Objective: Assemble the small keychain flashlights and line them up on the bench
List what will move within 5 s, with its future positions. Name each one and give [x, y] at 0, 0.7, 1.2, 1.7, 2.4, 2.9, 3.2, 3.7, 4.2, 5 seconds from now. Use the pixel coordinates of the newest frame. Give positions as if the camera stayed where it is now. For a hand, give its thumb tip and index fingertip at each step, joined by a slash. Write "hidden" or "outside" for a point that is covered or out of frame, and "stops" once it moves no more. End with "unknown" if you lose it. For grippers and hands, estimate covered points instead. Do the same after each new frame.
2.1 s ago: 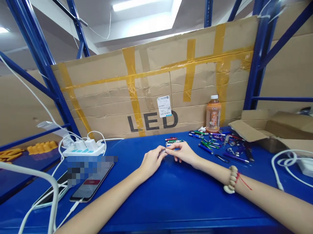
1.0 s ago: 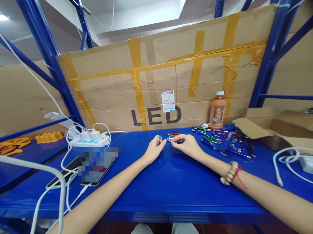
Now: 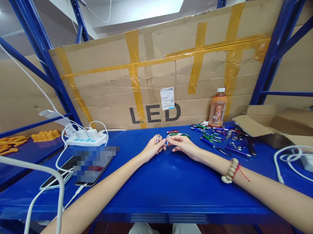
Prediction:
silver keychain flashlight: [158, 138] [159, 138] [160, 140] [163, 139] [164, 144] [174, 140] stops
blue keychain flashlight: [167, 142] [168, 145] [170, 147] [171, 138] stops
left hand: [167, 138]/[161, 141] [167, 139]/[160, 142] [166, 140]/[161, 143] [166, 139]/[166, 143] [169, 145]/[168, 143] [166, 147]/[165, 140] [165, 147]/[165, 140] [165, 146]/[165, 141] [166, 146]/[166, 142] [174, 151]/[170, 150]
right hand: [167, 139]/[166, 142] [168, 147]/[164, 145] [168, 149]/[168, 151] [172, 136]/[168, 138] [168, 142]/[165, 137] [180, 141]/[179, 139] [180, 141]/[181, 139] [205, 140]/[205, 134] [204, 137]/[205, 131] [172, 151]/[167, 150]

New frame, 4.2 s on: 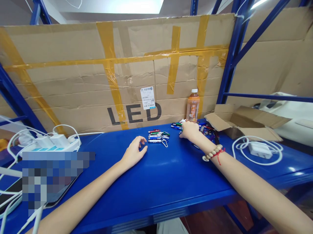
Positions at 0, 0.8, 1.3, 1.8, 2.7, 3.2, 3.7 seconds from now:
left hand: [146, 146]/[146, 143] [154, 151]/[150, 151] [154, 151]/[152, 152] [153, 150]/[151, 152] [153, 150]/[151, 152] [151, 148]/[149, 151] [150, 147]/[149, 150]
right hand: [182, 135]/[182, 129] [152, 152]/[147, 151] [185, 123]/[182, 122] [205, 130]/[204, 126] [199, 130]/[198, 130] [209, 107]/[205, 104] [239, 121]/[239, 122]

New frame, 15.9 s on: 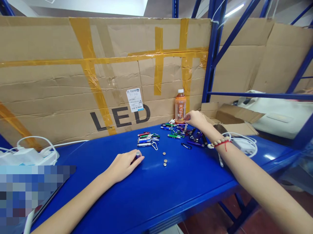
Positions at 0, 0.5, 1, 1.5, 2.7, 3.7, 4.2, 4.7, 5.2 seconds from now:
small metal flashlight cap: hidden hidden [176, 126] [170, 149] [170, 149] [170, 149] [170, 149] [170, 149] hidden
small dark flashlight end cap: hidden hidden hidden hidden hidden hidden hidden [173, 126] [167, 147]
right hand: [186, 122]/[184, 121] [189, 136]/[187, 131] [179, 131]/[177, 128] [170, 139]/[171, 137] [183, 129]/[184, 127] [185, 131]/[186, 129] [189, 139]/[188, 137] [174, 127]/[174, 128] [171, 144]/[167, 144]

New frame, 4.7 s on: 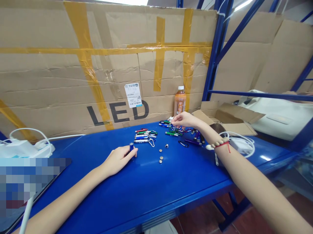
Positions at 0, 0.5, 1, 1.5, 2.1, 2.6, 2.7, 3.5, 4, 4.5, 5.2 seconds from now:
dark blue flashlight barrel: [132, 148] [131, 148] [132, 150] [137, 153] stops
silver button battery: [160, 151] [160, 151] [155, 152] [149, 154] [144, 144] hidden hidden hidden hidden hidden hidden
small dark flashlight end cap: [171, 123] [163, 143] hidden hidden [146, 149] hidden hidden hidden hidden hidden hidden
left hand: [138, 148]/[136, 157] [138, 148]/[136, 158] [138, 150]/[136, 156] [137, 153]/[142, 151] [137, 153]/[140, 152] stops
right hand: [172, 124]/[172, 125] [168, 141]/[164, 141] [168, 160]/[159, 154] [149, 156]/[150, 154] [145, 146]/[144, 145] [146, 151]/[145, 150] [146, 151]/[146, 151] [139, 148]/[139, 147] [138, 154]/[136, 154] [148, 161]/[146, 154] [150, 155]/[148, 152]

